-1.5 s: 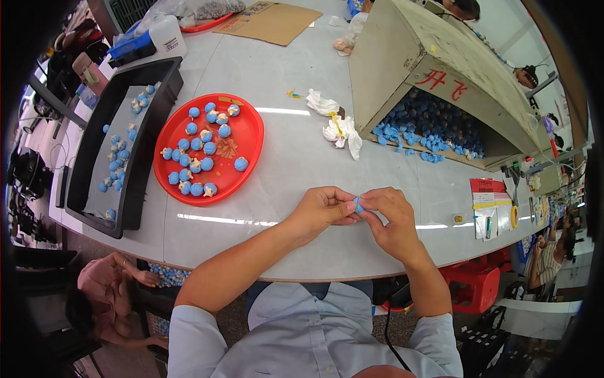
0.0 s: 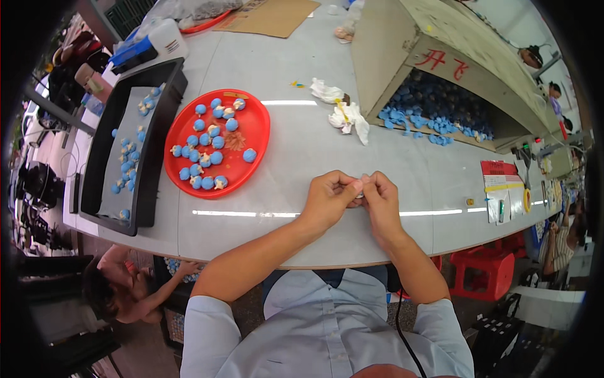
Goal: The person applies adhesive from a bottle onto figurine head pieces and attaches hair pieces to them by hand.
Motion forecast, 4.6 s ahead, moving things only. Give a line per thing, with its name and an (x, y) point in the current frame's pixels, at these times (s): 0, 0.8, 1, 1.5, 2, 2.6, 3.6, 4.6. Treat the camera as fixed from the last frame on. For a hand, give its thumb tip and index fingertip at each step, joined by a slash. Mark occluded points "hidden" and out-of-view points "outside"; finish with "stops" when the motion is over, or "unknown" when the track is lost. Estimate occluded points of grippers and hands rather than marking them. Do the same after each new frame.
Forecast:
blue-haired figurine head: (361, 193) (360, 184) (359, 182) (359, 177) (356, 183) (357, 186) (361, 189) (364, 189)
left hand: (362, 182)/(360, 185) (345, 177)/(342, 180) (347, 174)/(344, 174) (352, 171)/(353, 165) (352, 183)/(355, 179) (353, 187)/(356, 181) (356, 191)/(364, 182) (361, 188)/(364, 185)
right hand: (366, 175)/(367, 190) (351, 172)/(352, 186) (354, 169)/(352, 179) (370, 175)/(362, 168) (366, 185)/(361, 179) (366, 188)/(362, 180) (369, 187)/(369, 186) (371, 190)/(369, 187)

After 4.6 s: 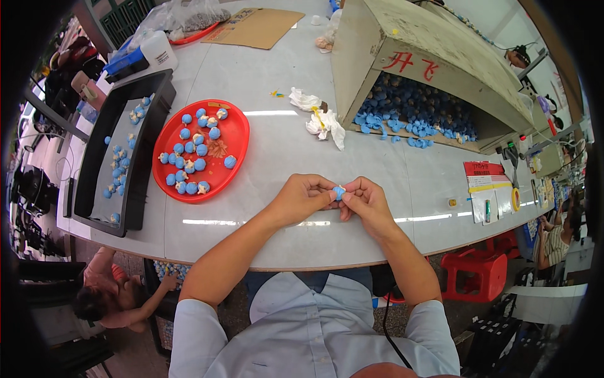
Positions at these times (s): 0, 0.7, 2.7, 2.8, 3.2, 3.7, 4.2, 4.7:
left hand: (336, 191)/(339, 189) (336, 194)/(340, 188) (333, 189)/(337, 184) (333, 189)/(336, 185) (337, 193)/(340, 188) (337, 182)/(345, 190) (339, 189)/(346, 203) (341, 195)/(343, 200)
right hand: (345, 193)/(344, 191) (344, 196)/(344, 191) (344, 192)/(343, 184) (343, 192)/(342, 184) (345, 193)/(344, 186) (337, 201)/(344, 188) (331, 208)/(350, 198) (334, 206)/(353, 197)

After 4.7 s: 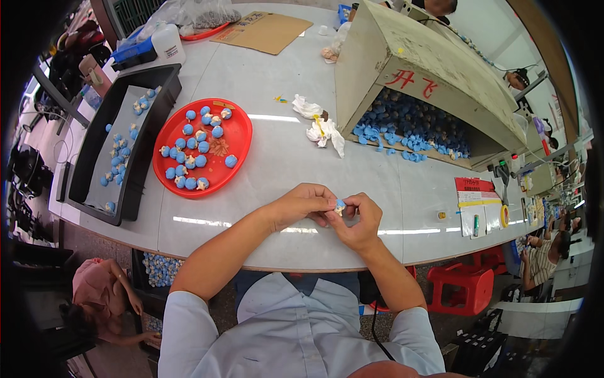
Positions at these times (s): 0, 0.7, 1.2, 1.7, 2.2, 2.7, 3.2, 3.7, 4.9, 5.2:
blue-haired figurine head: (339, 206) (338, 202) (337, 203) (338, 203) (339, 204) (340, 201) (335, 198) (330, 187) (323, 179) (330, 180)
left hand: (336, 201)/(336, 206) (330, 187)/(335, 200) (333, 189)/(334, 204) (335, 191)/(336, 208) (334, 198)/(336, 210) (332, 194)/(337, 204) (331, 195)/(335, 197) (331, 193)/(330, 180) (321, 183)/(323, 171) (326, 183)/(330, 175)
right hand: (327, 211)/(347, 203) (332, 208)/(347, 202) (330, 208)/(346, 204) (327, 211)/(346, 205) (327, 211)/(348, 210) (334, 206)/(347, 202) (327, 205)/(342, 198) (329, 200)/(342, 189) (335, 199)/(339, 182) (340, 201)/(344, 185)

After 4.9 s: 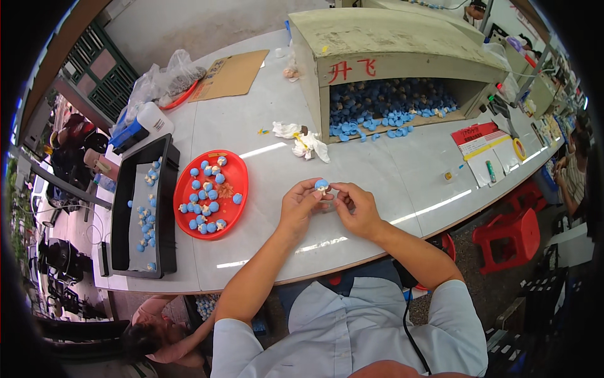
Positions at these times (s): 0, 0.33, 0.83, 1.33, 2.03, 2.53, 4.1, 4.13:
blue-haired figurine head: (322, 186) (328, 185) (317, 185) (319, 187) (323, 191) (335, 191) (331, 187) (330, 188)
left hand: (320, 190)/(320, 179) (324, 188)/(328, 180) (318, 190)/(313, 178) (320, 193)/(314, 179) (326, 198)/(320, 186) (337, 198)/(333, 188) (332, 197)/(330, 180) (330, 195)/(329, 180)

